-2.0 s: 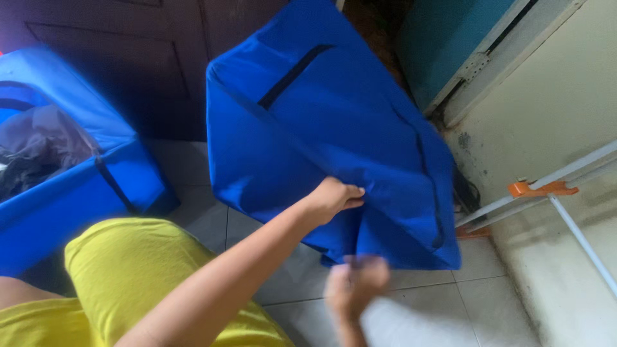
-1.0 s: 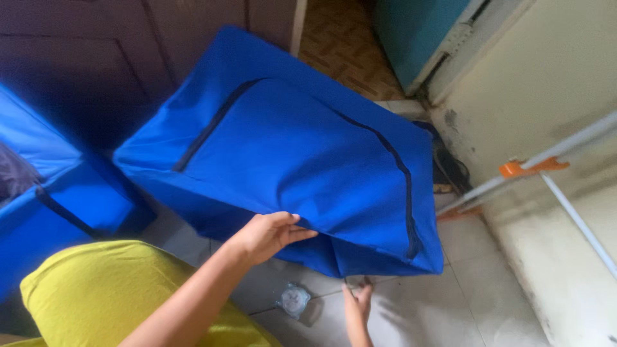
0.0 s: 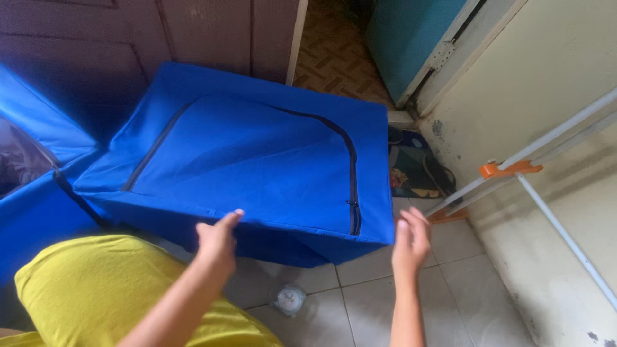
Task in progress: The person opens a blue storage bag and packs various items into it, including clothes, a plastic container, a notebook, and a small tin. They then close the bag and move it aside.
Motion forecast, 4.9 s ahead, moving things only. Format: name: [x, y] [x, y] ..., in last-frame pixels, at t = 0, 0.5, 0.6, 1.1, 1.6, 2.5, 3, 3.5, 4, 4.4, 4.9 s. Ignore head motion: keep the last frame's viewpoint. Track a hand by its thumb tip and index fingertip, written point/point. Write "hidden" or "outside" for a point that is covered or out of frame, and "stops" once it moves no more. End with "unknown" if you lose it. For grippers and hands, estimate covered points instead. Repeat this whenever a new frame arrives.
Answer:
blue zippered fabric storage bag: [251, 169] [249, 166] [248, 167] [258, 171] [262, 184] [288, 201] [248, 178] [256, 190] [267, 185] [232, 179] [239, 174]
left hand: [240, 211]/[222, 221] [328, 239]/[331, 237] [330, 244]/[332, 241] [334, 178]/[326, 152] [376, 158]/[370, 149] [264, 117]/[261, 119] [155, 113]/[150, 116] [167, 98]/[165, 100] [143, 170]/[141, 171] [138, 191]/[139, 184] [229, 253]/[229, 246]
right hand: [402, 224]/[404, 214] [346, 210]/[346, 207] [347, 205]/[348, 203] [361, 115]/[362, 113] [375, 147]/[375, 147] [414, 162]/[419, 156] [382, 99]/[373, 91] [156, 109]/[171, 98] [256, 79]/[268, 91] [211, 252]/[216, 247] [320, 208]/[326, 196]

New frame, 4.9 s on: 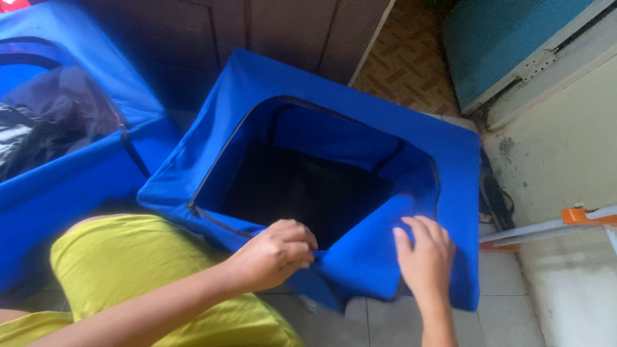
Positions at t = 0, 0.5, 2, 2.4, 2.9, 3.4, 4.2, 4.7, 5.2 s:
blue zippered fabric storage bag: [323, 183] [357, 183] [307, 155] hidden hidden hidden hidden hidden hidden
left hand: [309, 269]/[310, 262] [352, 308]/[349, 299] [280, 259]/[274, 252] [252, 248]/[260, 219] outside outside outside outside outside
right hand: [397, 230]/[404, 219] [462, 244]/[496, 225] [341, 234]/[343, 211] [273, 194]/[264, 174] outside outside outside outside outside

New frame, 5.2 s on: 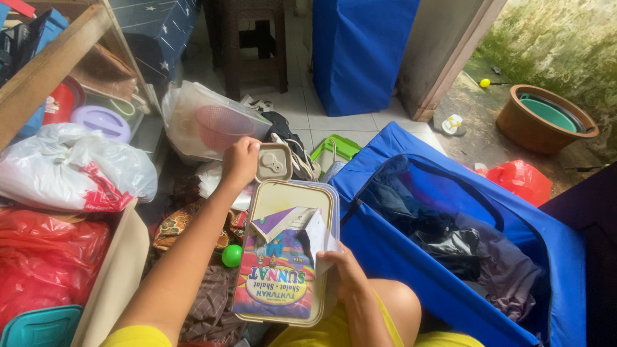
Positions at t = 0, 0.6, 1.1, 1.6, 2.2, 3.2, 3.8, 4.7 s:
clear plastic container with colorful book: [287, 253] [302, 238] [393, 247] [529, 346] outside outside hidden hidden
small beige square lid: [273, 162] [302, 207] [381, 201] [477, 273] outside hidden hidden hidden
notebook with blue patterned cover: hidden hidden hidden [333, 260] [333, 260] [333, 260] [333, 260] [274, 228]
left hand: [257, 142]/[257, 144] [282, 224]/[287, 221] [363, 209]/[362, 187] [472, 284]/[471, 255] outside outside [496, 328]/[506, 317] [268, 223]/[254, 216]
right hand: [322, 253]/[316, 236] [331, 246]/[324, 231] [430, 258]/[429, 234] outside/[590, 330] outside outside outside [309, 235]/[305, 234]

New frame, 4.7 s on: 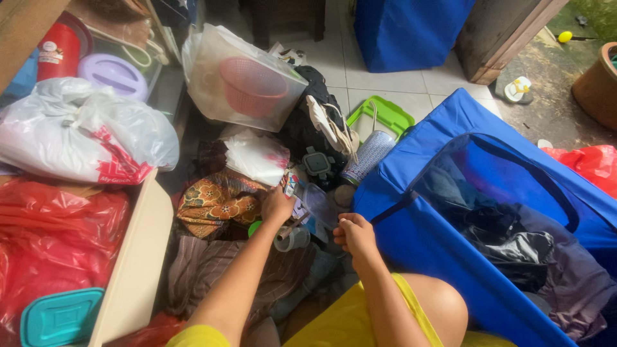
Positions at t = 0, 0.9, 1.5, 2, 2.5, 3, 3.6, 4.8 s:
notebook with blue patterned cover: [304, 207] [305, 201] [264, 203] [306, 229] [309, 205] [289, 203] [296, 243] [325, 257]
clear square plastic lid: [318, 204] [313, 199] [271, 188] [316, 219] [333, 207] [299, 239] [296, 237] hidden
lilac accessory card: hidden hidden [235, 228] [271, 250] [281, 221] hidden hidden hidden
left hand: [295, 198]/[280, 188] [297, 191]/[284, 177] [236, 194]/[225, 173] [282, 216]/[278, 175] [286, 231]/[288, 209] [259, 218]/[271, 206] [261, 219]/[269, 204] [293, 275]/[302, 273]
right hand: [343, 220]/[338, 217] [347, 213]/[343, 214] [321, 206]/[308, 203] [341, 219]/[331, 217] [360, 212]/[355, 206] [365, 214]/[358, 198] [318, 241]/[318, 237] [380, 210]/[343, 214]

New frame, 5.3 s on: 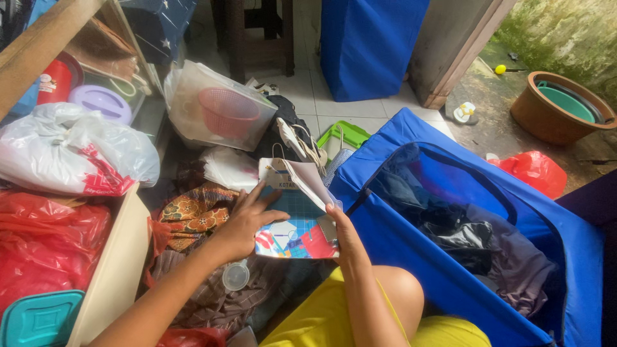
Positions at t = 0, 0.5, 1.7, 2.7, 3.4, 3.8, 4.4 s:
notebook with blue patterned cover: [296, 210] [287, 208] [285, 198] [298, 190] [301, 194] [299, 183] [304, 184]
left hand: [264, 229]/[285, 218] [325, 206]/[301, 191] [315, 194]/[312, 188] [318, 196]/[312, 200] [292, 184]/[293, 182] [316, 196]/[315, 188] [318, 196]/[305, 200]
right hand: [331, 206]/[323, 210] [329, 207]/[319, 204] [333, 204]/[316, 201] [315, 207]/[312, 198] [329, 203]/[313, 197] [322, 208]/[314, 199] [315, 208]/[315, 200]

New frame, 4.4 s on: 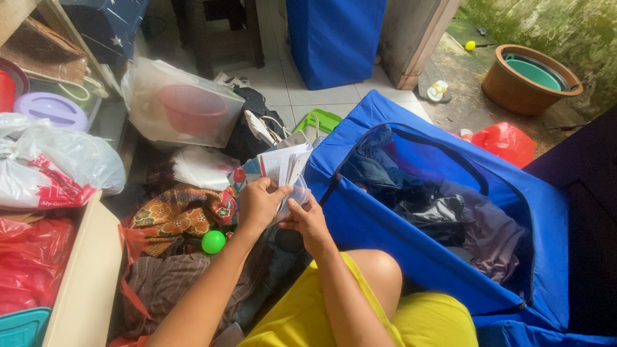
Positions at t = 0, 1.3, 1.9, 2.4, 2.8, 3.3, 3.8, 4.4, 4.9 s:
notebook with blue patterned cover: [277, 175] [241, 191] [235, 196] [234, 186] [237, 186] [237, 186] [239, 186] [241, 190] [245, 190]
lilac accessory card: hidden [264, 264] [260, 271] [254, 261] [259, 260] [261, 260] [262, 258] [260, 259] [248, 267]
left hand: [291, 186]/[279, 192] [184, 153]/[191, 159] [187, 170]/[192, 136] [162, 170]/[155, 117] [165, 170]/[153, 118] [166, 173]/[154, 122] [179, 170]/[156, 122] [185, 172]/[179, 137] [184, 177]/[181, 134]
right hand: [290, 199]/[290, 191] [314, 195]/[306, 193] [308, 199]/[298, 191] [310, 196]/[300, 185] [317, 191]/[306, 186] [319, 192]/[308, 186] [320, 191]/[309, 185] [320, 191]/[309, 186] [325, 190]/[315, 183]

